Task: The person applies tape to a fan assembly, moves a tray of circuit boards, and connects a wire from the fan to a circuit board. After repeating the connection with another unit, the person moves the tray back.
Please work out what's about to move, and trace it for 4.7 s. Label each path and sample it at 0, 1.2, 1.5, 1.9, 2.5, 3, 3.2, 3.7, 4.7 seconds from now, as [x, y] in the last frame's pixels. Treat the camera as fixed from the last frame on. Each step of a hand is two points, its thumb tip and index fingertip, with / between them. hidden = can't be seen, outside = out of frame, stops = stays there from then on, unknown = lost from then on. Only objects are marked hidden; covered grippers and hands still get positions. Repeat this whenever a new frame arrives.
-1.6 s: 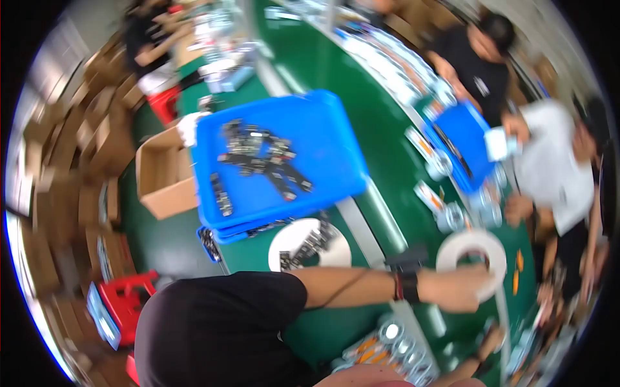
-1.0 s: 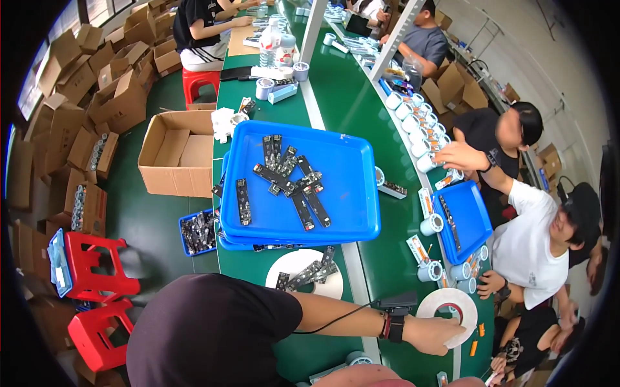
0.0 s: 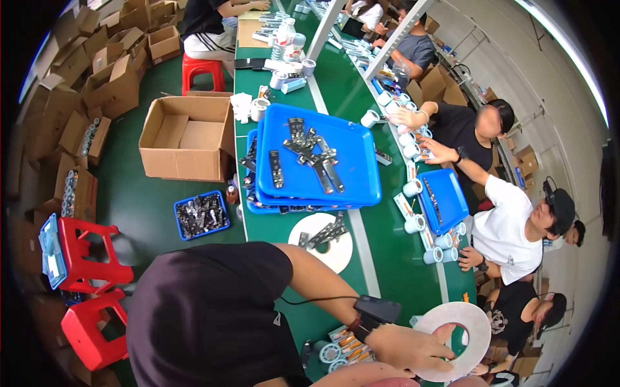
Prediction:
white double-sided tape roll: [453, 340] [321, 251] [322, 253] [324, 296] [395, 295] [410, 302] [417, 304] [414, 288] [402, 285]
light blue fan housing with battery: hidden [328, 317] [331, 319] [332, 340] [338, 321] stops
left hand: [409, 378]/[450, 367] [321, 278]/[341, 263] [323, 280]/[343, 265] [321, 322]/[348, 303] [378, 319]/[405, 285] [391, 320]/[421, 298] [392, 320]/[429, 300] [391, 304]/[424, 285] [391, 320]/[418, 299]
right hand: [421, 326]/[426, 320] [337, 314]/[359, 300] [344, 307]/[353, 301] [353, 311]/[361, 308] [386, 324]/[394, 319] [401, 329]/[409, 325] [402, 329]/[412, 326] [392, 320]/[401, 315] [396, 322]/[402, 320]

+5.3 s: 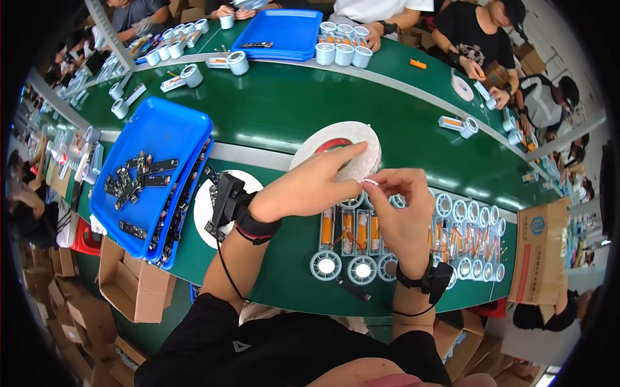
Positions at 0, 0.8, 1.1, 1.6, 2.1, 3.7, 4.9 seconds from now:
white double-sided tape roll: [336, 158] [310, 136] [309, 136] [310, 135] [314, 133] [317, 130] [288, 108]
light blue fan housing with battery: [458, 125] [444, 126] [446, 126] [441, 122] [439, 119] [426, 103] hidden
left hand: [357, 191]/[361, 149] [335, 168]/[327, 131] [336, 169]/[328, 133] [338, 168]/[332, 133] [341, 167]/[336, 132] [350, 164]/[343, 132] [313, 124]/[302, 81]
right hand: [368, 188]/[382, 174] [440, 116]/[445, 112] [435, 112]/[441, 108] [425, 111]/[432, 108] [442, 109]/[445, 107] [434, 109]/[428, 94] [352, 172]/[335, 155]

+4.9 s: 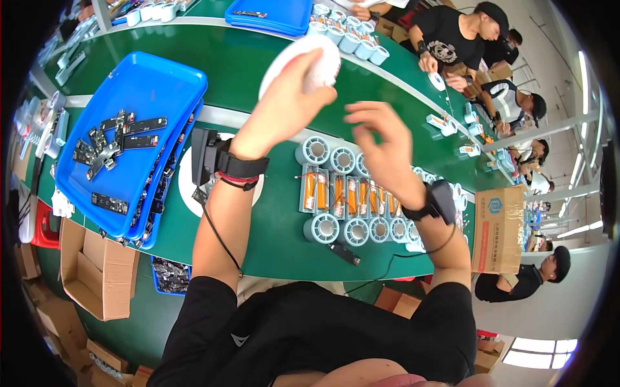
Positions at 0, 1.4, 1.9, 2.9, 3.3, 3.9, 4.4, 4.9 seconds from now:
white double-sided tape roll: [300, 73] [373, 72] [353, 67] [352, 69] [353, 71] [354, 80] [368, 81] [362, 87]
light blue fan housing with battery: hidden [432, 114] [425, 114] [418, 99] [416, 92] [417, 64] stops
left hand: [326, 90]/[316, 51] [378, 78]/[380, 65] [366, 77]/[365, 63] [370, 79]/[368, 66] [372, 83]/[368, 68] [376, 92]/[371, 75] [384, 102]/[383, 78] [384, 112]/[386, 88]
right hand: [353, 137]/[343, 120] [435, 121]/[440, 118] [415, 106]/[419, 105] [412, 109]/[411, 106] [402, 113]/[401, 110] [400, 114]/[397, 102] [391, 104]/[397, 85] [384, 111]/[392, 104]

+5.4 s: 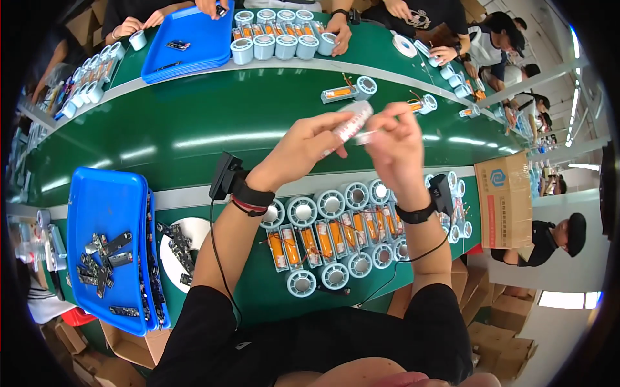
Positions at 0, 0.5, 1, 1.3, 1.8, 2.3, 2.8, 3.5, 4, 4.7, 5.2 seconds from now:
white double-sided tape roll: [351, 124] [320, 117] [313, 121] [314, 118] [311, 115] [314, 122] [351, 143] [377, 189] [408, 157] [421, 68] [421, 68]
light blue fan housing with battery: [470, 112] [470, 112] [470, 112] [470, 112] [470, 112] [470, 112] [470, 112] [470, 112] [470, 112] [470, 112] [437, 120]
left hand: [338, 139]/[349, 115] [328, 136]/[333, 107] [331, 137]/[332, 110] [331, 135]/[331, 109] [330, 134]/[328, 105] [336, 139]/[335, 112] [354, 152]/[358, 143] [360, 171]/[366, 158] [271, 260]/[256, 243] [269, 262]/[256, 241] [261, 253]/[255, 236]
right hand: [364, 137]/[378, 113] [410, 108]/[412, 98] [397, 106]/[406, 94] [399, 109]/[409, 104] [385, 104]/[390, 105] [377, 102]/[383, 100] [361, 155]/[360, 132] [406, 225]/[403, 219] [441, 194]/[437, 185] [393, 135]/[389, 125] [405, 102]/[402, 91]

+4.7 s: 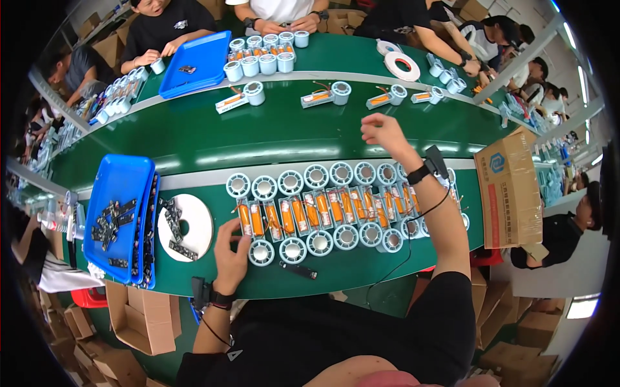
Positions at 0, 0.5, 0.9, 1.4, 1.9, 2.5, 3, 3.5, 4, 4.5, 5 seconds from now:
blue plastic tray: [118, 218] [118, 218] [118, 218] [118, 218] [118, 218] [118, 218] [118, 218] [118, 218] [118, 218] [118, 218] [126, 208]
light blue fan housing with battery: [387, 97] [381, 99] [381, 106] [418, 108] [407, 104] [400, 96] [402, 100] [386, 104] [376, 111] [374, 113] [359, 114]
light blue fan housing with battery: [427, 96] [427, 96] [427, 96] [427, 96] [410, 87] [392, 86] [391, 94] [381, 91] [371, 97] [369, 105] [358, 100]
left hand: [245, 236]/[237, 217] [240, 228]/[237, 214] [238, 226]/[234, 212] [239, 228]/[233, 213] [242, 227]/[235, 215] [248, 226]/[239, 212] [257, 222]/[250, 206] [256, 225]/[248, 209] [255, 222]/[246, 207] [254, 221]/[247, 208] [124, 261]/[108, 258]
right hand: [368, 127]/[366, 119] [388, 99]/[384, 89] [385, 109]/[381, 100] [426, 118]/[423, 107] [409, 107]/[402, 93] [401, 96]/[397, 90] [402, 101]/[398, 90] [388, 108]/[383, 98] [382, 117]/[373, 104] [382, 114]/[372, 100] [367, 115]/[359, 103]

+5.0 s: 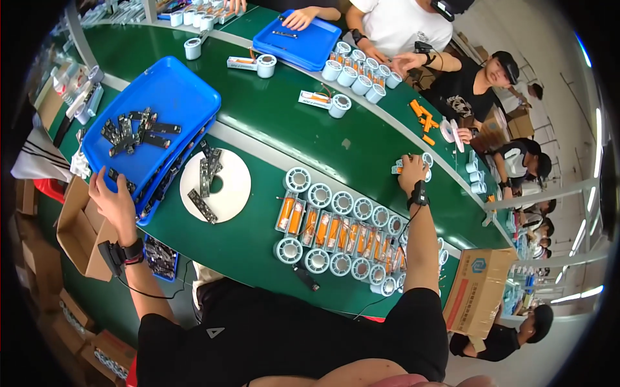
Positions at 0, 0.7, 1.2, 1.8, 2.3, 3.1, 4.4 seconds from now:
blue plastic tray: [150, 126] [144, 139] [246, 186] [237, 215] [223, 207] [213, 204] [237, 191]
bunch of black circuit boards: [136, 132] [136, 132] [220, 165] [268, 196] [259, 185] [252, 168] [263, 186]
light blue fan housing with battery: [415, 161] [395, 152] stops
left hand: [116, 180]/[100, 167] [97, 191]/[84, 179] [161, 238]/[142, 206] [192, 260]/[169, 232] [197, 258]/[173, 239] [206, 264]/[181, 247] [170, 229]/[153, 202]
right hand: [404, 171]/[404, 158] [384, 152]/[383, 131] [222, 220]/[210, 167] [260, 227]/[269, 184] [235, 224]/[269, 186] [218, 192]/[242, 142] [257, 219]/[292, 183]

